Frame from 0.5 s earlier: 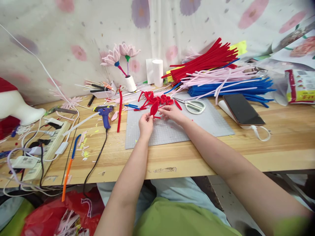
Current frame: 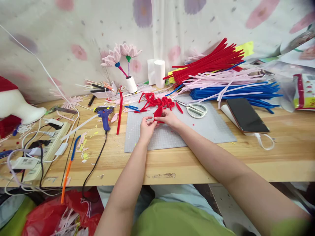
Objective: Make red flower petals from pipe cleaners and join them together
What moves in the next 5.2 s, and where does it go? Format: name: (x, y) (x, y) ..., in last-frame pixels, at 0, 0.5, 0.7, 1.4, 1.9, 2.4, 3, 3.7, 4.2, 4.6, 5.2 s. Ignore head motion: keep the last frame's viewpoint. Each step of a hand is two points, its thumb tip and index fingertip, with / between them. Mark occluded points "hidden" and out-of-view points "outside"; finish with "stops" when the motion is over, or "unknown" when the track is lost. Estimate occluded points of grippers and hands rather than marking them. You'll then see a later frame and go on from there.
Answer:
red pipe cleaner petal: (158, 112) (160, 111) (159, 112) (160, 111) (159, 110) (159, 109) (158, 109) (158, 108) (156, 109) (154, 108) (153, 107)
left hand: (157, 121)/(152, 118) (160, 120)/(152, 114) (159, 120)/(153, 115) (155, 117)/(151, 115) stops
right hand: (154, 119)/(156, 117) (155, 116)/(158, 114) (155, 117)/(157, 114) (155, 117)/(157, 114) (156, 118)/(156, 116) (155, 116)/(156, 116) (154, 117)/(156, 119) (155, 116)/(157, 117) (154, 118)/(157, 119) (152, 116)/(154, 116) (155, 113)/(158, 116)

